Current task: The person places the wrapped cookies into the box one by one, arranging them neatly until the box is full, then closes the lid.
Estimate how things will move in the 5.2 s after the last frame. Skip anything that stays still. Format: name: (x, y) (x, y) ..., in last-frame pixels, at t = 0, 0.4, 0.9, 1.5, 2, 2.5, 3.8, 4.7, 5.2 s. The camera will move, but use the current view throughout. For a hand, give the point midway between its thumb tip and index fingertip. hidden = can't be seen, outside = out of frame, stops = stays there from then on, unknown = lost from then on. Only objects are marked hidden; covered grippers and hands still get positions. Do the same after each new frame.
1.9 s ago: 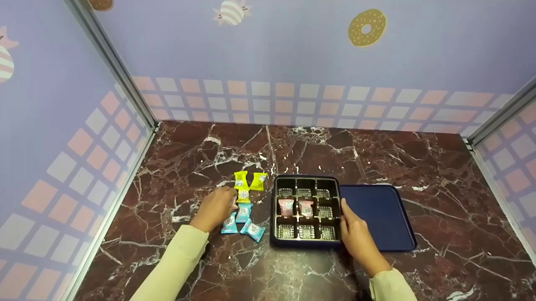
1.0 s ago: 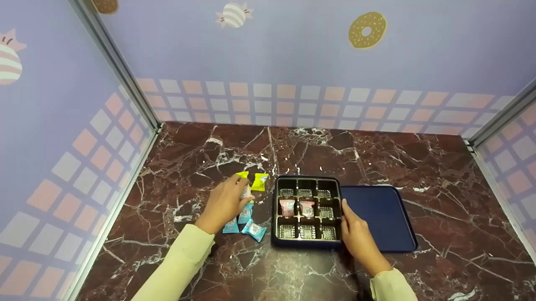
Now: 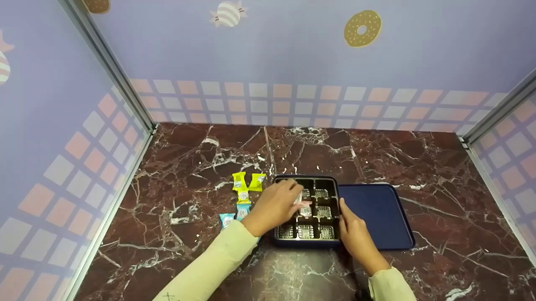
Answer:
pink wrapped cookie: (298, 199) (309, 202) (313, 204) (315, 205) (321, 206) (324, 208) stops
left hand: (299, 196) (308, 200) (311, 200) (315, 200) (320, 201) (323, 204) (318, 202) (303, 202) (298, 201)

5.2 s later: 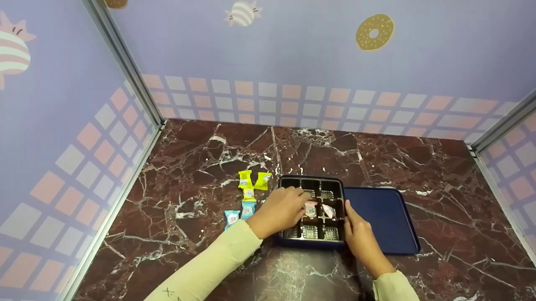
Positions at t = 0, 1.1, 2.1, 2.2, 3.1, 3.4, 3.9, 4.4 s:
left hand: (303, 201) (286, 196) (266, 192) (265, 192) (249, 188) stops

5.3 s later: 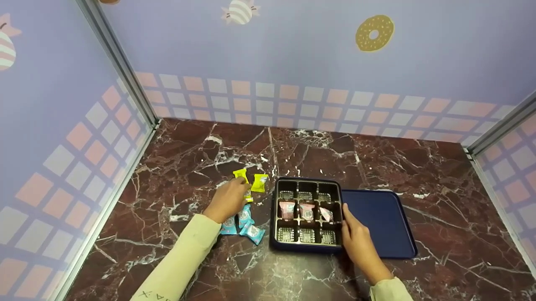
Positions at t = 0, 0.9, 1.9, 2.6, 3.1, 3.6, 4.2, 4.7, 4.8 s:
yellow wrapped cookie: (248, 196) (249, 195) (259, 191) (268, 190) (277, 189) (282, 190) (286, 190) stops
left hand: (245, 191) (248, 190) (257, 185) (265, 185) (275, 183) (280, 183) (283, 184) stops

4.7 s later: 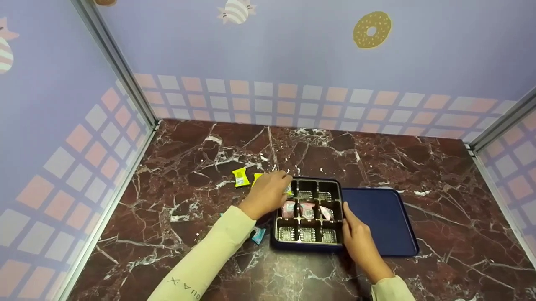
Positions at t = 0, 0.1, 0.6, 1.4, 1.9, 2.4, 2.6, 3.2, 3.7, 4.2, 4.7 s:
left hand: (284, 184) (284, 184) (287, 184) (287, 184) (280, 180) (272, 176) (269, 177) (262, 179) (256, 180) stops

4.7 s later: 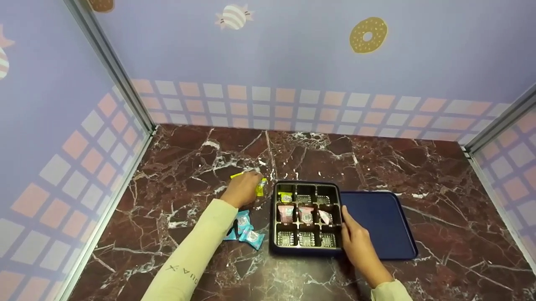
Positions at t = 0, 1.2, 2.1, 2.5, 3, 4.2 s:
yellow wrapped cookie: (261, 186) (261, 188) (262, 187) (262, 186) (264, 183) (277, 184)
left hand: (254, 182) (254, 181) (255, 184) (257, 183) (262, 180) (273, 180)

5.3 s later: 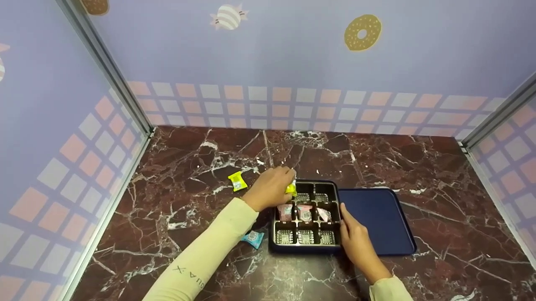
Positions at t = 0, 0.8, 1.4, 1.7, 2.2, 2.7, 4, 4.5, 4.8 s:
yellow wrapped cookie: (291, 186) (300, 191) (306, 193) stops
left hand: (287, 184) (297, 187) (304, 190) (305, 191) (303, 197) (299, 193) (292, 182) (285, 179) (280, 178)

